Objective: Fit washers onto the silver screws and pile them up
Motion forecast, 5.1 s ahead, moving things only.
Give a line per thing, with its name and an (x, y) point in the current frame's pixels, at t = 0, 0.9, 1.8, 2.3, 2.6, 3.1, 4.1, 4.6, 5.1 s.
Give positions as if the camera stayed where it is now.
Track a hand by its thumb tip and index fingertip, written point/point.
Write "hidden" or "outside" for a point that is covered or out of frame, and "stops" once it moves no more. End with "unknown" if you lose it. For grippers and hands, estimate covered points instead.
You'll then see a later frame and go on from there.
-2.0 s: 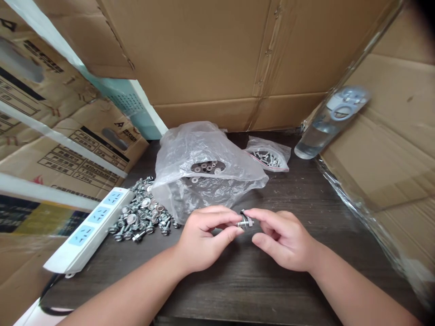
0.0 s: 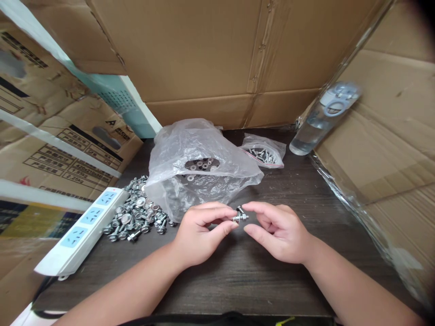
right hand: (249, 228)/(242, 210) (248, 229)/(239, 214) (247, 222)/(241, 224) (246, 227)/(239, 214) (245, 222)/(243, 230) (247, 226)/(239, 222) (248, 225)/(242, 223) (247, 228)/(239, 218) (247, 227)/(240, 212)

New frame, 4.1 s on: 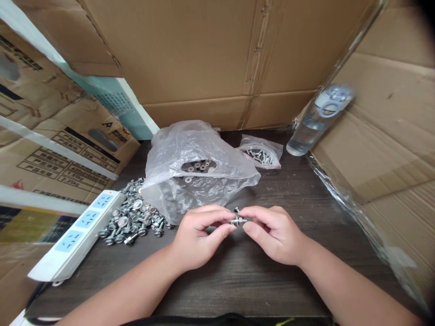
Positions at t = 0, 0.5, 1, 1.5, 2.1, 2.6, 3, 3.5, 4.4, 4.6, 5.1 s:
right hand: (245, 227)/(239, 225) (245, 230)/(236, 220) (244, 229)/(237, 213) (245, 224)/(239, 226) (243, 225)/(239, 230) (245, 228)/(239, 221) (244, 226)/(239, 222) (244, 227)/(238, 222) (244, 228)/(235, 224) (245, 229)/(236, 224) (244, 230)/(236, 220)

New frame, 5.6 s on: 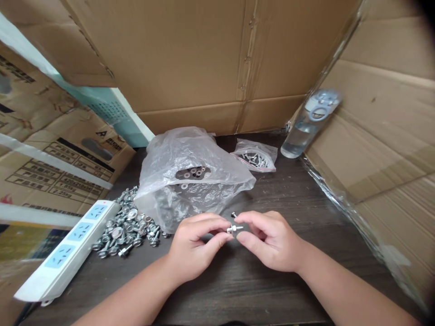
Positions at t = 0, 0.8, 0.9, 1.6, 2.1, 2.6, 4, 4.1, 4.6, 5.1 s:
right hand: (240, 235)/(235, 230) (242, 228)/(241, 235) (243, 230)/(238, 228) (244, 236)/(235, 229) (242, 233)/(241, 239) (241, 235)/(237, 239) (242, 235)/(234, 232) (240, 234)/(236, 235) (242, 237)/(234, 230) (242, 235)/(237, 231)

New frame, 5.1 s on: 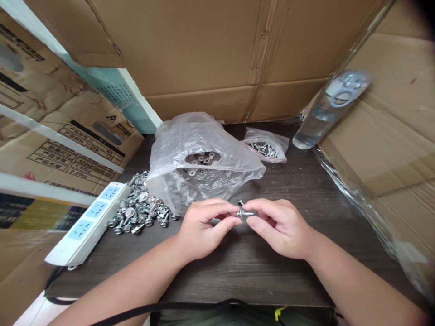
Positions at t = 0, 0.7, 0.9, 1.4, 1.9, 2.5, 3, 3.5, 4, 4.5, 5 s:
silver screw with washer and nut: (243, 214) (242, 219) (243, 215) (242, 219) (243, 215) (243, 215) (245, 216) (245, 217) (233, 205) (230, 203) (208, 236)
silver screw: (241, 204) (241, 204) (241, 204) (241, 204) (241, 204) (241, 204) (241, 204) (241, 204) (241, 204) (241, 204) (243, 222)
left hand: (241, 222)/(242, 216) (242, 224)/(244, 219) (240, 222)/(243, 216) (242, 224)/(246, 220) (240, 220)/(244, 215) (239, 220)/(244, 215) (240, 222)/(245, 218) (240, 222)/(248, 220) (226, 212)/(233, 207) (224, 211)/(228, 208) (194, 245)/(201, 242)
right hand: (248, 221)/(243, 217) (248, 219)/(246, 223) (249, 224)/(240, 214) (247, 219)/(246, 227) (247, 223)/(239, 214) (246, 220)/(240, 216) (248, 223)/(241, 221) (248, 222)/(237, 218) (253, 204)/(250, 198) (245, 210)/(241, 205) (245, 212)/(242, 208)

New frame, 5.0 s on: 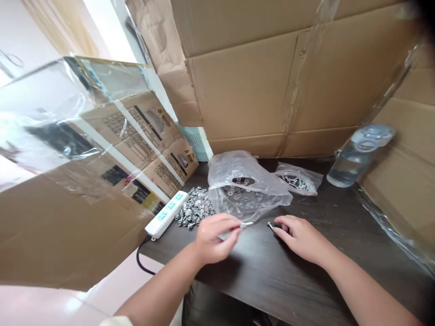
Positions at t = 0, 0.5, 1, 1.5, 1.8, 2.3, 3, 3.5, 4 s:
silver screw: (271, 225) (273, 227) (273, 225) (275, 228) (262, 223) (233, 214) (232, 205) (235, 194) (229, 194)
left hand: (237, 228)/(241, 227) (192, 196)/(193, 196) (208, 216)/(211, 216) (270, 232)/(276, 226) (264, 231)/(268, 228) (255, 236)/(257, 231) (250, 221)/(254, 218) (243, 201)/(244, 201) (241, 200)/(242, 197)
right hand: (275, 228)/(273, 226) (276, 230)/(272, 227) (275, 228)/(276, 231) (277, 227)/(278, 232) (272, 229)/(273, 236) (248, 197)/(246, 198) (240, 193)/(239, 195) (248, 195)/(251, 195) (246, 202)/(233, 198)

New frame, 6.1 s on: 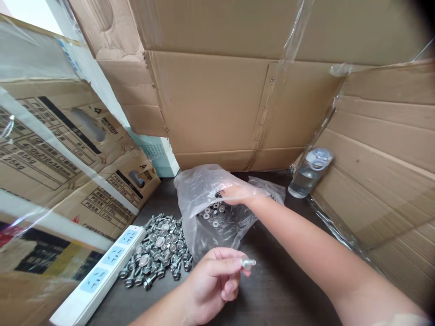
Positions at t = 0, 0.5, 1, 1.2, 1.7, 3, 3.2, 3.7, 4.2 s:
silver screw: (249, 263) (250, 266) (247, 261) (238, 244) (256, 257) (256, 258) (256, 259) (258, 260) (259, 262)
silver washer: (245, 264) (246, 266) (243, 261) (233, 245) (251, 257) (252, 259) (252, 260) (254, 260) (256, 262)
left hand: (245, 263)/(246, 264) (244, 266)/(248, 269) (243, 261)/(246, 262) (235, 244)/(236, 244) (253, 263)/(250, 256) (256, 263)/(256, 263) stops

